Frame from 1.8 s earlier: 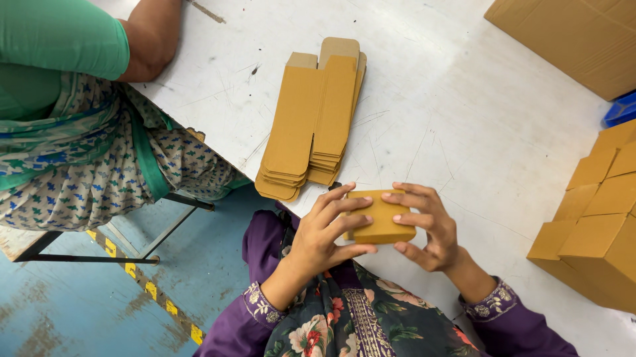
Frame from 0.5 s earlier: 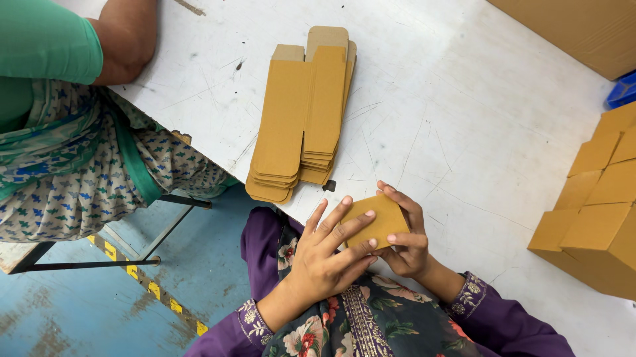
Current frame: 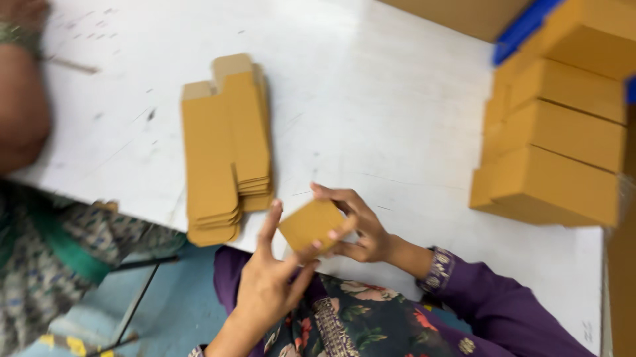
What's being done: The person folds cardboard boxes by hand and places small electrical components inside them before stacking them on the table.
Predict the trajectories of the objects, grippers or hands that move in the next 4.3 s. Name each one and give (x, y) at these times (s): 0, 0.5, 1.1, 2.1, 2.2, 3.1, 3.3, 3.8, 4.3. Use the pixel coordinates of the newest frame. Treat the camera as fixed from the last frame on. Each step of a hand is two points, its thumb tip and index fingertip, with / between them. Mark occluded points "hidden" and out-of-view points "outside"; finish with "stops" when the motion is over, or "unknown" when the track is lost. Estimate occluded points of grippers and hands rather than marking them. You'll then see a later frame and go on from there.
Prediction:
small tan cardboard box: (313, 227) (299, 179) (550, 66) (555, 73) stops
tan cardboard folding box: (225, 141) (225, 141) (225, 141) (225, 141) (225, 141) (218, 128) (239, 124) (314, 175) (324, 188)
left hand: (313, 260)/(313, 234) (317, 224)/(297, 202) (294, 254)/(288, 238) (285, 233)/(284, 224) (258, 225)/(255, 216) (210, 176)/(172, 156) (239, 197)/(216, 183) (290, 218)/(260, 194) (303, 224)/(277, 203)
right hand: (326, 255)/(335, 236) (319, 211)/(306, 151) (547, 115)/(557, 43) unknown

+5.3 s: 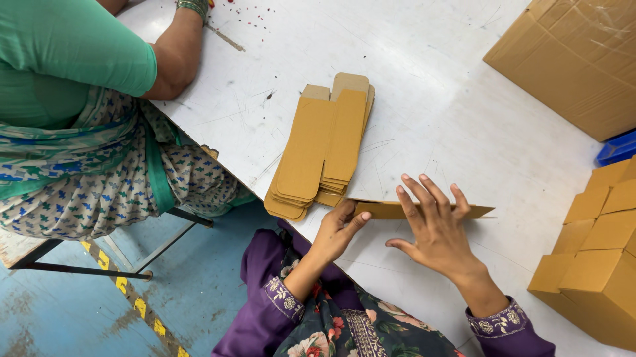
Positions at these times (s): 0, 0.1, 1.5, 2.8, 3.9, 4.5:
tan cardboard folding box: (412, 210) (408, 210) (373, 247) (363, 256) (376, 258) (373, 261)
left hand: (369, 215)/(358, 219) (365, 216)/(361, 217) (376, 258)/(365, 218) (360, 263)/(358, 236) (389, 254)/(365, 203) (364, 230)/(371, 208)
right hand: (386, 246)/(399, 190) (387, 250)/(396, 192) (378, 263)/(384, 220) (369, 271)/(373, 225) (396, 238)/(391, 226) (382, 260)/(383, 231)

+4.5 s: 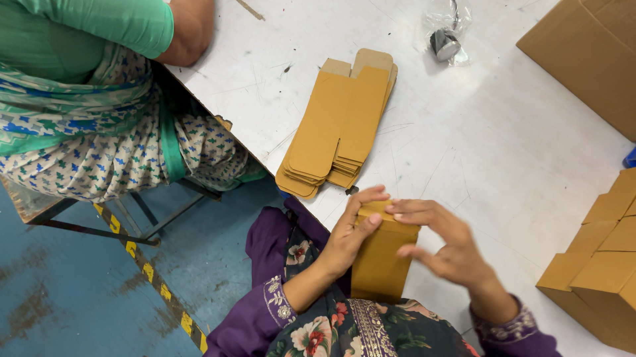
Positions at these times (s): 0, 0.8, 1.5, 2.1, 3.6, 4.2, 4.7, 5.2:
tan cardboard folding box: (384, 250) (385, 251) (388, 244) (387, 178) (398, 200) (401, 195) (402, 198) (396, 194)
bagged black LED lamp with wired white driver: (444, 44) (444, 44) (444, 44) (444, 44) (444, 44) (441, 73) (426, 120) (448, 76)
left hand: (377, 218)/(384, 195) (391, 232)/(381, 218) (394, 223)/(379, 213) (337, 179)/(317, 154) (393, 232)/(365, 184) (399, 229)/(370, 182) (397, 233)/(372, 183) (391, 233)/(364, 184)
right hand: (393, 249)/(397, 220) (389, 242)/(398, 217) (394, 236)/(411, 209) (443, 211)/(433, 196) (476, 76)/(491, 68) (423, 98)/(435, 89) (416, 134)/(434, 91) (463, 47)/(462, 45)

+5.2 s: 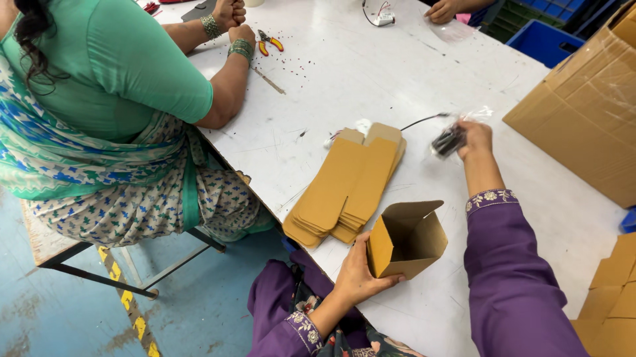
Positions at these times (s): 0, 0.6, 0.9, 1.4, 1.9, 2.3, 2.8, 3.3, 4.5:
tan cardboard folding box: (405, 243) (408, 241) (408, 236) (403, 241) (404, 243) (405, 230) (396, 226) (393, 224) (403, 224)
bagged black LED lamp with wired white driver: (449, 141) (528, 145) (464, 237) (409, 244) (412, 248) (415, 227) (407, 225) (409, 230) (406, 224)
left hand: (402, 280)/(376, 232) (405, 270)/(378, 228) (409, 266)/(380, 226) (404, 267)/(378, 229) (402, 263)/(377, 227) (402, 260)/(372, 224) (397, 258)/(367, 219) (396, 258)/(370, 220) (395, 262)/(374, 223)
right hand: (461, 118)/(460, 117) (586, 135)/(581, 119) (492, 245)/(497, 236) (410, 257)/(404, 233) (408, 307)/(420, 247) (484, 299)/(485, 269) (415, 307)/(439, 268) (438, 257)/(441, 223) (458, 242)/(459, 230)

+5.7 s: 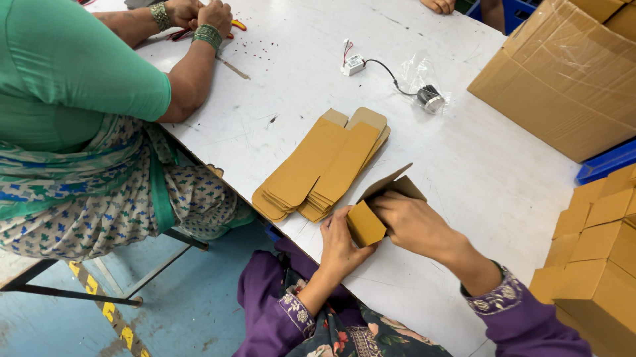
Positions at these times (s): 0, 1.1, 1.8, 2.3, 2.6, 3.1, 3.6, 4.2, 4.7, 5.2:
tan cardboard folding box: (380, 210) (379, 211) (371, 224) (368, 232) (372, 233) (371, 232) (374, 227) (375, 225) (382, 211) (587, 215)
left hand: (377, 242)/(353, 206) (399, 262)/(383, 235) (356, 277)/(354, 247) (363, 226)/(363, 204) (356, 222)/(359, 221) (365, 264)/(354, 231) (369, 250)/(356, 222) (367, 260)/(368, 244) (361, 241)/(358, 219) (398, 266)/(390, 234)
right hand: (379, 223)/(370, 210) (420, 222)/(398, 199) (373, 229)/(378, 204) (373, 220)/(368, 202) (386, 219)/(382, 219) (385, 266)/(383, 226) (385, 248)/(385, 223) (380, 262)/(383, 243) (365, 259)/(393, 220) (545, 269)/(592, 211)

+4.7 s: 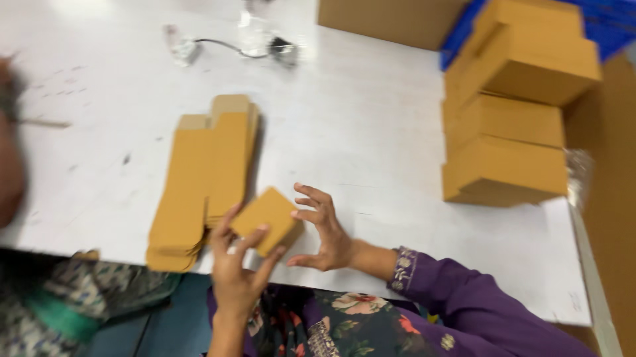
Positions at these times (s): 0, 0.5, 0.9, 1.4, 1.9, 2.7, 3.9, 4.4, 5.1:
tan cardboard folding box: (268, 222) (440, 146) (531, 101) (446, 150) stops
flat tan cardboard box blank: (204, 174) (204, 174) (204, 174) (204, 174) (204, 174) (209, 155) (292, 156) (332, 221) (328, 230)
left hand: (277, 249)/(261, 231) (320, 256)/(299, 230) (299, 234)/(293, 221) (274, 235)/(272, 228) (248, 223)/(181, 193) (217, 192)/(189, 166) (217, 228)/(193, 211) (268, 242)/(261, 228) (269, 237)/(274, 219)
right hand: (288, 265)/(294, 215) (439, 194)/(451, 128) (538, 140)/(548, 84) (424, 222)/(418, 204) (357, 315)/(354, 310) (282, 271)/(266, 243) (314, 152)/(309, 134) (343, 256)/(322, 191) (334, 253)/(316, 202)

